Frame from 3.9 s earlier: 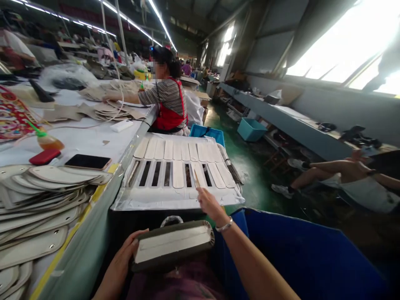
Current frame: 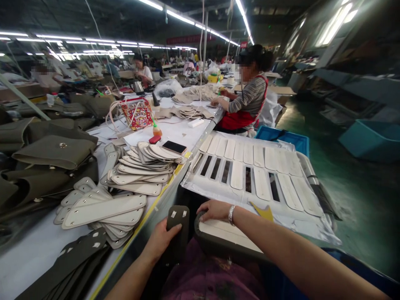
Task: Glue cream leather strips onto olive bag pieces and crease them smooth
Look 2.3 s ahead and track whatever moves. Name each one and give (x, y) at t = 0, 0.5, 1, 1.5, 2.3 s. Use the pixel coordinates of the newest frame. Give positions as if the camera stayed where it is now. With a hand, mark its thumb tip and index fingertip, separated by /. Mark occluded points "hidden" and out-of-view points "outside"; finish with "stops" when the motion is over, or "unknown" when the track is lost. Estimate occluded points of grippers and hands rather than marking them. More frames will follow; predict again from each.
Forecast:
olive base panel with studs and cream backing: (177, 233) (177, 227) (178, 222) (178, 224) (237, 233)
left hand: (183, 224)/(183, 217) (182, 218)/(183, 213) (179, 216)/(181, 212) (178, 214)/(179, 210) (211, 223)/(206, 217)
right hand: (201, 221)/(197, 216) (201, 225)/(195, 213) (197, 225)/(192, 218) (198, 231)/(194, 215) (292, 257)/(287, 259)

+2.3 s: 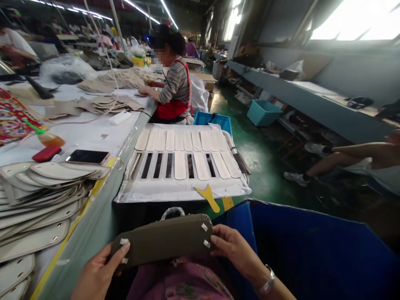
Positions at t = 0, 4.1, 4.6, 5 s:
olive bag with wrapped handle: (168, 250) (177, 237) stops
olive base panel with studs and cream backing: (164, 240) (168, 231) (164, 234) (168, 232)
left hand: (131, 247)/(129, 239) (127, 234)/(123, 244) (124, 237)/(119, 245) (126, 237)/(122, 236)

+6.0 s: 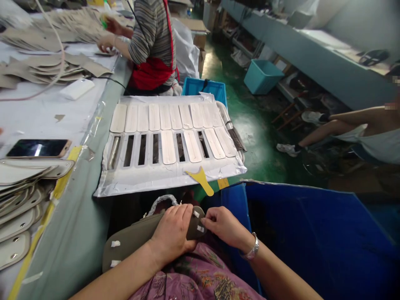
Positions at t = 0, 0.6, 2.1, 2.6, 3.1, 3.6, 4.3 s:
olive bag with wrapped handle: (153, 243) (153, 238) (145, 246) (142, 245) (134, 254) (134, 260) (153, 250)
olive base panel with studs and cream backing: (153, 238) (152, 235) (144, 242) (142, 243) (135, 248) (133, 252) (152, 243)
left hand: (193, 236)/(196, 208) (197, 238)/(196, 207) (116, 281)/(97, 230) (83, 260)/(98, 234) (88, 262)/(103, 234) (92, 265)/(99, 235) (104, 245)/(119, 232)
right hand: (203, 220)/(211, 228) (207, 219)/(204, 204) (130, 266)/(117, 230) (127, 259)/(109, 230) (114, 247)/(124, 228) (95, 257)/(113, 239) (186, 215)/(187, 214)

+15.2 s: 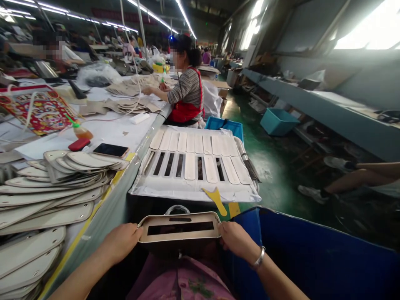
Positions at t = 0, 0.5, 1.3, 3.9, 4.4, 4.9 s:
cream leather strip: (241, 169) (241, 169) (241, 169) (249, 168) (241, 165) (225, 158)
right hand: (217, 226)/(218, 239) (219, 226)/(221, 236) (219, 221)/(222, 230) (249, 165)/(247, 168) unknown

